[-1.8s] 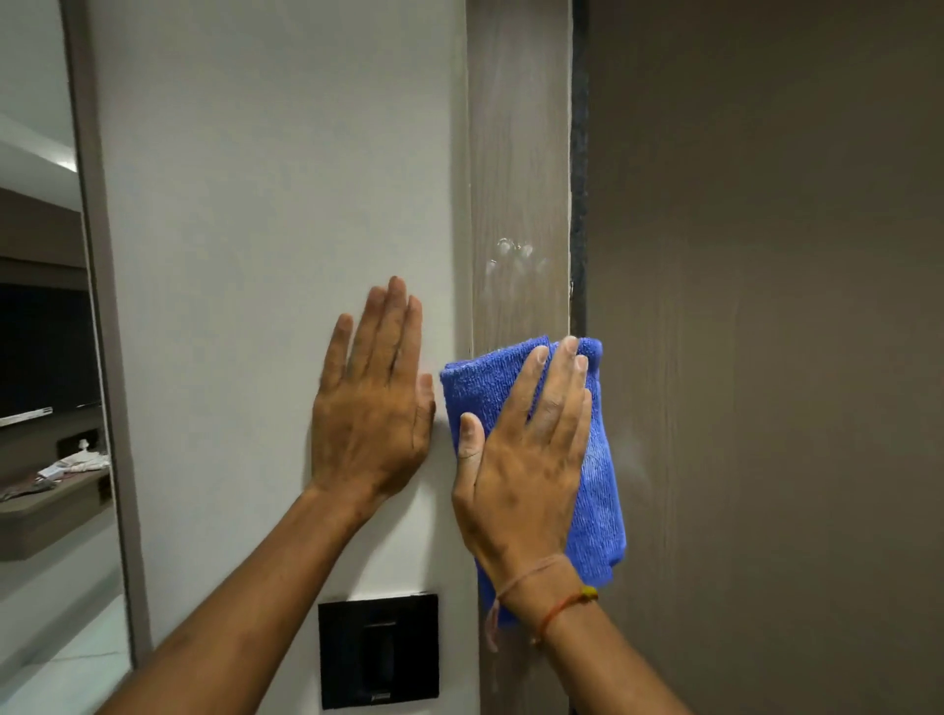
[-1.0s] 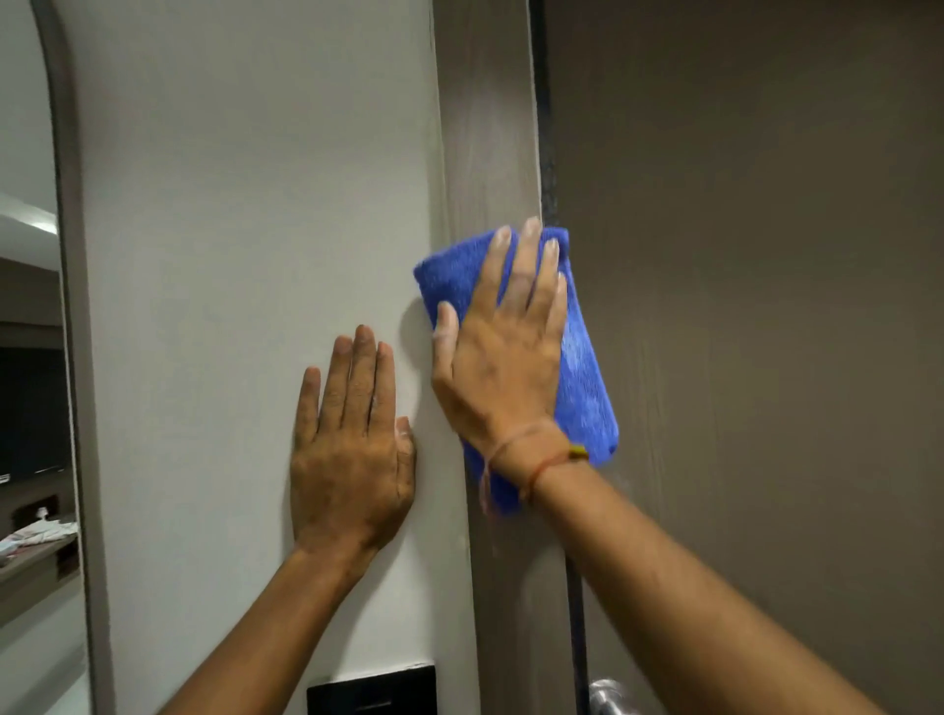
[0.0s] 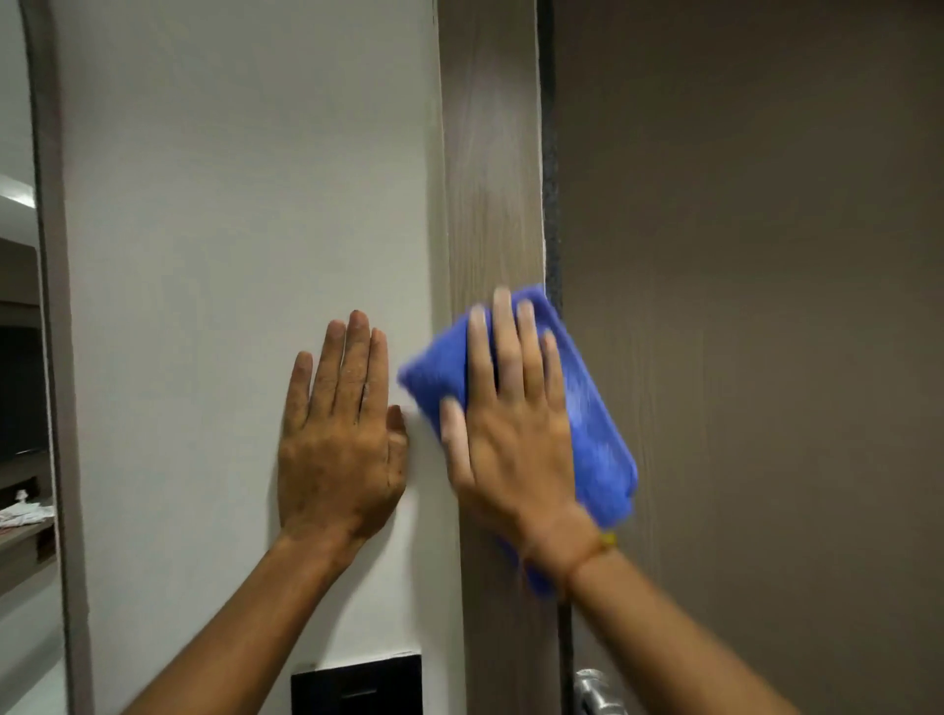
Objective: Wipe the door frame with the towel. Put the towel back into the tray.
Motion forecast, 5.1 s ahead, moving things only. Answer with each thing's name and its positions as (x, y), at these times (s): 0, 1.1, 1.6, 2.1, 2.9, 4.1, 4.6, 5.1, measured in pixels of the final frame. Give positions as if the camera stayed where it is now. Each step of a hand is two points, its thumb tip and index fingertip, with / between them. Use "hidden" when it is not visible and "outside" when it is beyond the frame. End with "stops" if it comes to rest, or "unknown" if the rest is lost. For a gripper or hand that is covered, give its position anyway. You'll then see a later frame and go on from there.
blue towel: (522, 427) (515, 292) (511, 288) (513, 342) (517, 404) hidden hidden hidden
left hand: (389, 403)/(367, 332) (381, 331)/(348, 254) (378, 334)/(349, 254) (377, 334)/(348, 255) (374, 341)/(348, 262) unknown
right hand: (446, 396)/(482, 309) (451, 251)/(501, 174) (452, 243)/(501, 167) (453, 294)/(500, 219) (472, 347)/(499, 286) unknown

